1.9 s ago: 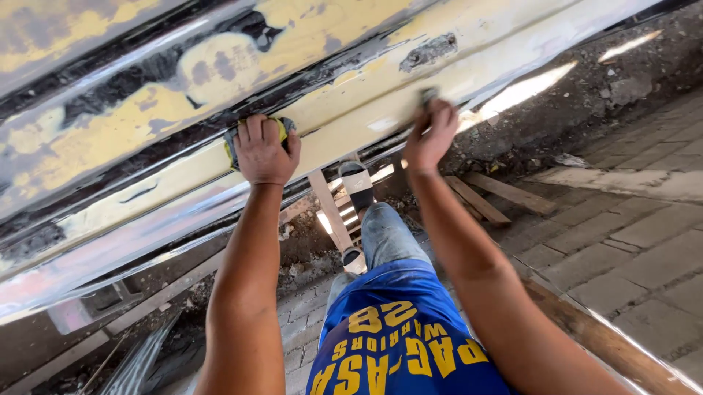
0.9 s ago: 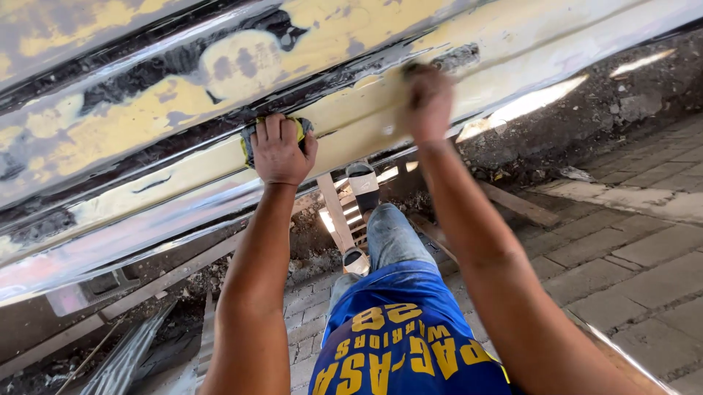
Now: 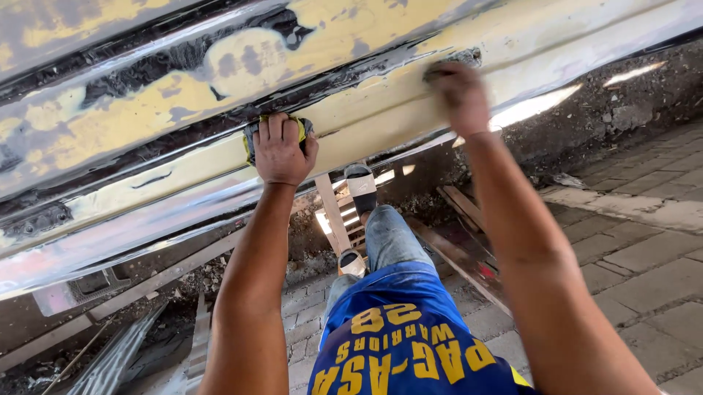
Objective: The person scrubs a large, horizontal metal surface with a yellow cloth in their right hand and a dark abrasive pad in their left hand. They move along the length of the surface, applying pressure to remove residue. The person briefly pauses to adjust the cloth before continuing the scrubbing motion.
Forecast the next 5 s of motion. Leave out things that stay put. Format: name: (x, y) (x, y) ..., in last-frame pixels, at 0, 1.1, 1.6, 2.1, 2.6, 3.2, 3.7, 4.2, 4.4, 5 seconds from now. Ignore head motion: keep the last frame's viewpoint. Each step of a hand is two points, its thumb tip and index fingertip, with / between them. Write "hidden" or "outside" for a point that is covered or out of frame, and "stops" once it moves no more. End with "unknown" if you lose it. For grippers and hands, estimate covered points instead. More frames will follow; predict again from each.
yellow and gray cloth: (278, 134) (280, 132) (282, 131) (277, 132) (277, 134) (273, 136) (269, 139) (245, 152) stops
small dark abrasive pad: (435, 75) (468, 69) (472, 67) (467, 66) (469, 68) (380, 94) (321, 116) (298, 130) (401, 81) (347, 104)
left hand: (310, 135)/(294, 127) (311, 133)/(294, 126) (313, 131)/(297, 122) (309, 132)/(292, 124) (309, 133)/(293, 127) (303, 136)/(287, 130) (300, 140)/(284, 134) (271, 148)/(254, 145) stops
right hand: (430, 85)/(424, 73) (460, 84)/(466, 67) (465, 82)/(469, 68) (462, 81)/(463, 67) (463, 79)/(461, 68) (385, 103)/(379, 97) (338, 123)/(328, 119) (322, 133)/(309, 128) (401, 88)/(394, 81) (349, 109)/(341, 110)

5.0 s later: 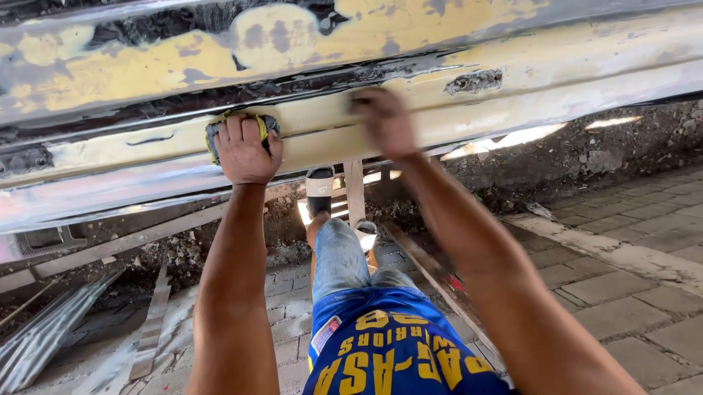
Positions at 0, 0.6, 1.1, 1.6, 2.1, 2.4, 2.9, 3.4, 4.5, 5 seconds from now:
yellow and gray cloth: (242, 133) (241, 130) (240, 127) (239, 132) (234, 132) (233, 130) (232, 132) (263, 124) stops
small dark abrasive pad: (360, 103) (395, 95) (309, 114) (310, 132) (392, 121) (375, 118) (354, 124) (338, 127) (325, 129) (313, 131)
left hand: (273, 133)/(254, 126) (269, 128)/(252, 124) (269, 129)/(251, 123) (268, 132)/(250, 125) (265, 128)/(246, 124) (264, 127)/(245, 123) (265, 129)/(244, 126) (294, 126)/(277, 118) stops
right hand: (361, 108)/(352, 108) (394, 101)/(390, 99) (335, 127)/(319, 120) (332, 137)/(324, 133) (400, 128)/(392, 125) (378, 117)/(370, 116) (367, 127)/(357, 121) (356, 130)/(345, 126) (346, 134)/(336, 124) (329, 137)/(320, 131)

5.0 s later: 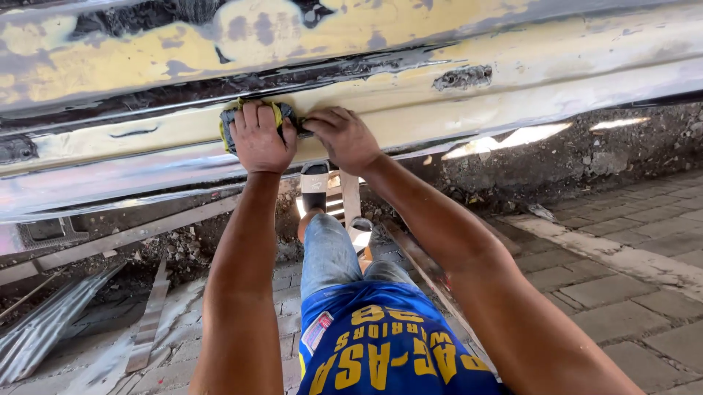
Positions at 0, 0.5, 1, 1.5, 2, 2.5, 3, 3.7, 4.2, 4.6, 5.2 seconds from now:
yellow and gray cloth: (256, 120) (255, 117) (340, 106) (228, 121) (400, 111) (218, 160) (395, 90) (165, 130) stops
small dark abrasive pad: (305, 126) (325, 120) (485, 83) (483, 79) (467, 84) (463, 83) (462, 85) (270, 108) (318, 100) (412, 86) (420, 89)
left hand: (287, 121)/(270, 112) (288, 123)/(271, 113) (387, 117)/(376, 91) (268, 135)/(252, 113) (430, 147)/(433, 120) (253, 166)/(231, 148) (437, 114)/(434, 88) (207, 120)/(196, 122) (203, 118)/(186, 121) stops
right hand: (322, 133)/(313, 126) (341, 129)/(334, 118) (485, 95)/(484, 82) (484, 91)/(484, 77) (465, 95)/(466, 81) (463, 92)/(462, 79) (465, 92)/(463, 81) (293, 115)/(287, 114) (330, 104)/(321, 107) (405, 95)/(400, 91) (413, 94)/(406, 92)

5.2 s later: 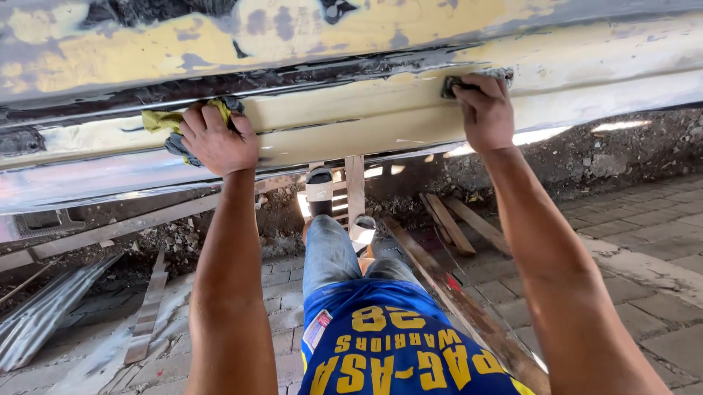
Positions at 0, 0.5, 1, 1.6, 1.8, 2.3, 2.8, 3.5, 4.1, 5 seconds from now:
small dark abrasive pad: (453, 87) (386, 100) (342, 120) (368, 116) (402, 103) (433, 104) (356, 116) (423, 104) (420, 103) (302, 123)
right hand: (445, 92)/(438, 89) (390, 107)/(383, 104) (354, 130)/(346, 116) (375, 122)/(368, 114) (405, 116)/(400, 108) (433, 112)/(427, 103) (364, 123)/(354, 116) (421, 112)/(419, 106) (419, 111)/(416, 107) (321, 129)/(313, 118)

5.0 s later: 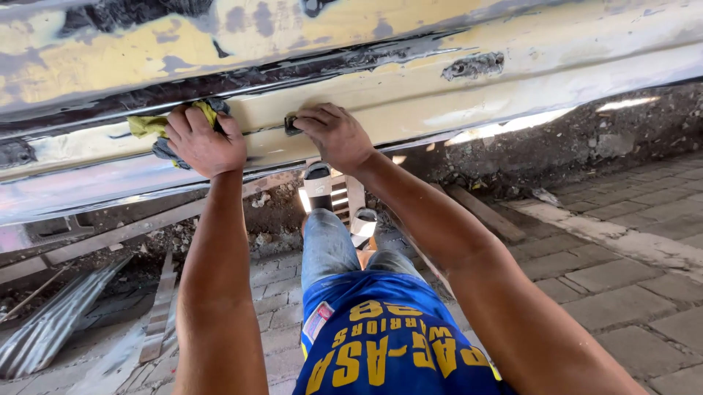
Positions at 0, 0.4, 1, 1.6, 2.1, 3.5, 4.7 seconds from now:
yellow and gray cloth: (177, 128) (187, 121) (323, 101) (396, 90) (185, 129) (372, 82) (380, 87)
small dark abrasive pad: (293, 124) (475, 76) (485, 74) (476, 76) (280, 123) (522, 100) (486, 109)
left hand: (220, 110)/(200, 114) (251, 107)/(236, 103) (349, 131)/(351, 108) (416, 120)/(422, 95) (224, 110)/(206, 113) (422, 102)/(415, 88) (424, 108)/(414, 96)
right hand: (312, 128)/(305, 118) (481, 86)/(475, 77) (489, 81)/(487, 68) (483, 89)/(476, 75) (310, 124)/(295, 116) (508, 109)/(511, 108) (486, 114)/(475, 117)

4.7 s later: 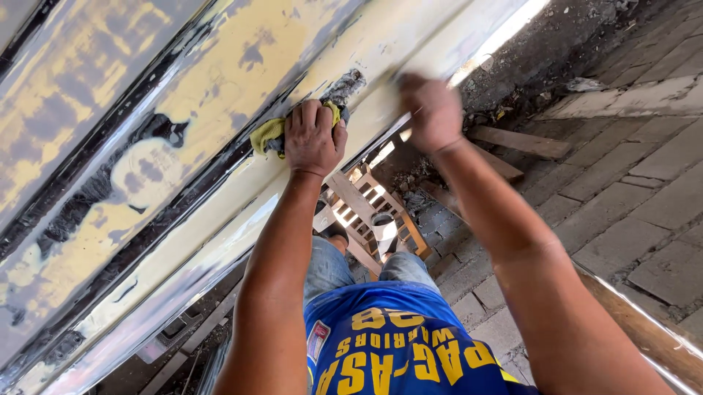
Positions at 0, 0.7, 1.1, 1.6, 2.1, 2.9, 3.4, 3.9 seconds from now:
small dark abrasive pad: (404, 82) (371, 67) (426, 16) (430, 23) (405, 64) (360, 109) (375, 102) (380, 80)
right hand: (406, 88)/(399, 96) (387, 62)/(384, 57) (428, 24)/(425, 12) (429, 35)/(423, 27) (413, 66)/(398, 76) (371, 112)/(364, 104) (381, 93)/(382, 84) (386, 77)/(385, 69)

